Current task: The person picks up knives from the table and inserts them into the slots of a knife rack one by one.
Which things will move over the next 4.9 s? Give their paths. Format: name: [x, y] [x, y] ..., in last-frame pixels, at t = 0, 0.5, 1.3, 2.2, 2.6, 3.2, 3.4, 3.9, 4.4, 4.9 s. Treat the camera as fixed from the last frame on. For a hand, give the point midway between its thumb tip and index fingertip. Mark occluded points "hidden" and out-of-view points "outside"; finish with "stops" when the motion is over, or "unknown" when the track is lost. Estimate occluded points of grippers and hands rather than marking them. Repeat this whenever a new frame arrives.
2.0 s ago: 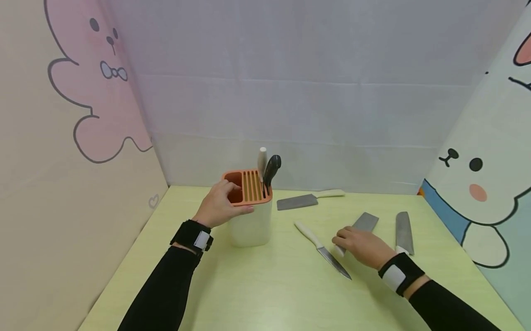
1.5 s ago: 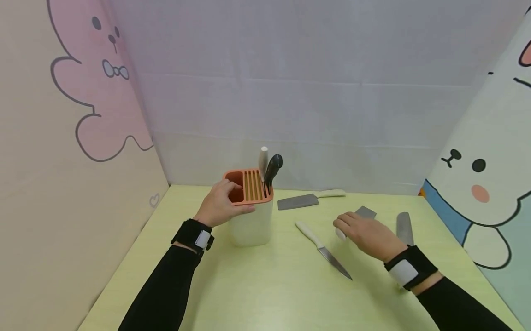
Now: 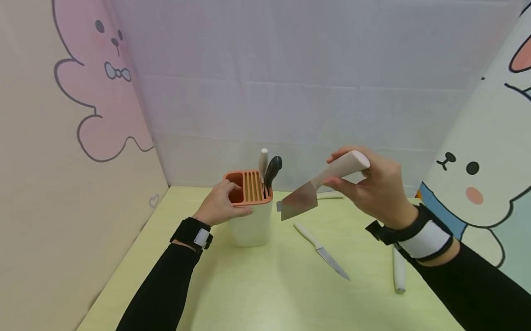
white-handled cleaver: [317, 184] [287, 175] [274, 171] [263, 173] [262, 176] [261, 181] [261, 184] stops
right hand: [330, 170] [294, 163] [275, 162] [255, 170] [254, 175] [256, 181] [256, 184] [259, 183] [280, 189] [327, 210]

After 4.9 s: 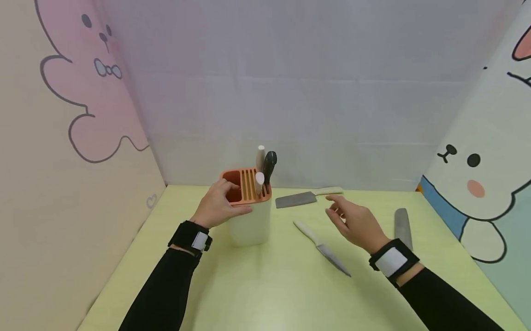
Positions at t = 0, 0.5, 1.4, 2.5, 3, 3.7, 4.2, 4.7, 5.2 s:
large white-handled santoku knife: [403, 234] [403, 234] [402, 240] [399, 240] [395, 242] [388, 245] [367, 241] [339, 238] [323, 240]
left hand: [245, 201] [245, 200] [245, 200] [245, 201] [245, 197] [230, 201] [270, 245] [314, 281] [312, 261]
right hand: [327, 207] [383, 239] [391, 257] [386, 257] [375, 258] [366, 258] [345, 254] [317, 250] [300, 240]

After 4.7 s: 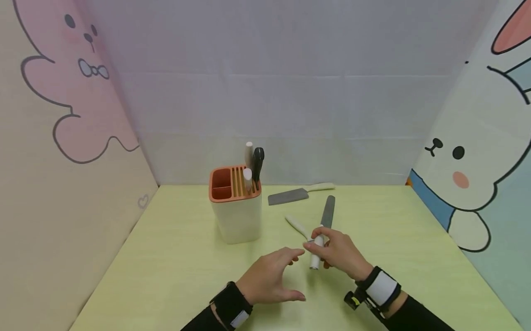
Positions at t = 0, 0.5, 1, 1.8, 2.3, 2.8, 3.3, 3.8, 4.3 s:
large white-handled santoku knife: [324, 229] [307, 229] [299, 228] [293, 235] [267, 230] [224, 229] [174, 188] [164, 155] [197, 127]
left hand: [304, 274] [302, 255] [292, 254] [277, 243] [241, 236] [183, 215] [122, 170] [119, 127] [172, 89]
right hand: [307, 244] [290, 235] [287, 231] [276, 236] [318, 236] [349, 233] [362, 244] stops

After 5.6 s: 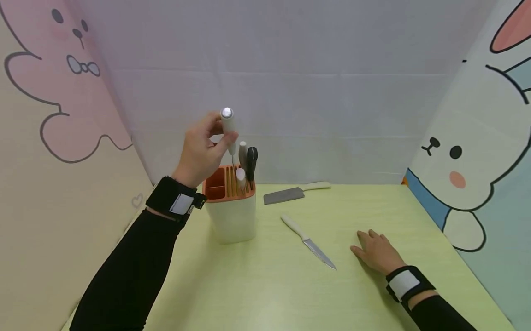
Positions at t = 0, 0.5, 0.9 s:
large white-handled santoku knife: [231, 147] [233, 156] [233, 163]
left hand: [234, 127] [238, 151] [237, 164]

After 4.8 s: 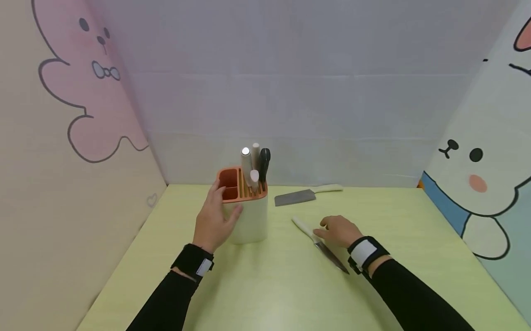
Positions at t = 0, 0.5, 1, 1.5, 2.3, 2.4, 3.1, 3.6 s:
small pointed white-handled knife: [318, 242] [316, 241] [316, 242] [318, 238] [312, 225] [307, 226] [279, 229] [276, 231]
left hand: [231, 196] [231, 196] [231, 196] [231, 196] [222, 196] [231, 201] [273, 225] [266, 222]
right hand: [317, 230] [306, 233] [308, 235] [309, 233] [301, 218] [297, 220] [275, 233] [272, 228]

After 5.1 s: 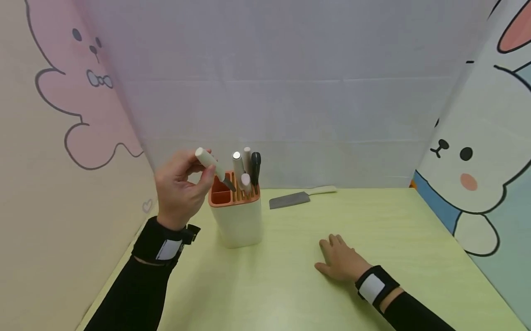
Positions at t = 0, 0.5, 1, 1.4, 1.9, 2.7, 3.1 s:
small pointed white-handled knife: [222, 175] [228, 179] [233, 184] [235, 188] stops
left hand: [212, 161] [222, 165] [234, 179] [236, 184] [238, 186] [233, 192] [227, 190]

